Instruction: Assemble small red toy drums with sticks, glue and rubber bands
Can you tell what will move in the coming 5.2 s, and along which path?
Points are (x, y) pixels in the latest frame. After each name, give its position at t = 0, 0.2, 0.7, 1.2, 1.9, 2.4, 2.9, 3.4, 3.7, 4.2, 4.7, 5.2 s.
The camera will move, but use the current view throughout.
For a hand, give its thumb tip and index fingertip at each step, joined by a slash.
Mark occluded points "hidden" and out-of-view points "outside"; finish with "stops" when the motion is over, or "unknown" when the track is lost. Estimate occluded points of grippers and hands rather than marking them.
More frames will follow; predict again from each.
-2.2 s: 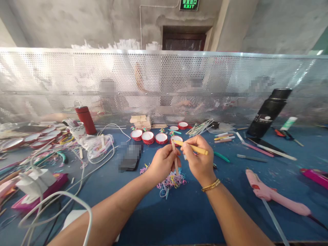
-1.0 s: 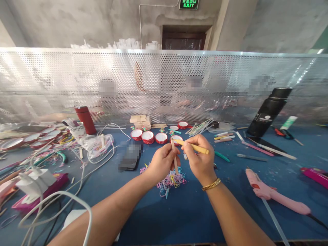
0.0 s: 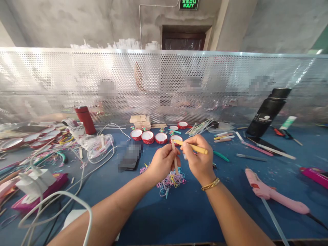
wooden craft stick: (175, 157) (175, 158) (175, 158) (175, 158) (170, 150) (175, 157) stops
left hand: (180, 148)/(179, 154) (180, 147)/(179, 155) (181, 147)/(179, 155) (181, 148)/(179, 155) (174, 143)/(174, 150) (180, 150)/(178, 157) stops
right hand: (185, 143)/(186, 147) (185, 143)/(185, 148) (185, 143)/(185, 147) (185, 143)/(186, 148) (185, 142)/(184, 139) (186, 140)/(187, 146) stops

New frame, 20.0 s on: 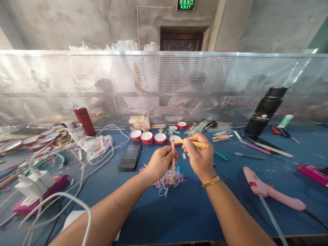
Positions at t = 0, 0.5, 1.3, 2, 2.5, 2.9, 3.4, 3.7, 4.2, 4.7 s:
right hand: (185, 139)/(186, 145) (186, 139)/(186, 145) (185, 140)/(187, 146) (185, 140)/(186, 146) (185, 140)/(186, 147) (185, 140)/(186, 146) (183, 140)/(185, 146) (183, 139)/(185, 146) (177, 143)/(180, 138) (175, 144)/(180, 139)

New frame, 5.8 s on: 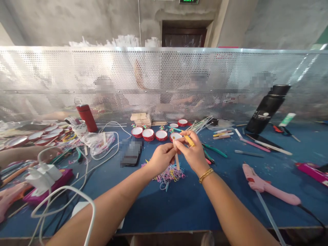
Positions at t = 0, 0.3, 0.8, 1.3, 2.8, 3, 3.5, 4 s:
yellow marker pen: (188, 139) (196, 138) (190, 141) stops
right hand: (176, 142)/(181, 136) (192, 132)/(185, 130) (183, 138)/(182, 138) (184, 138)/(186, 144) stops

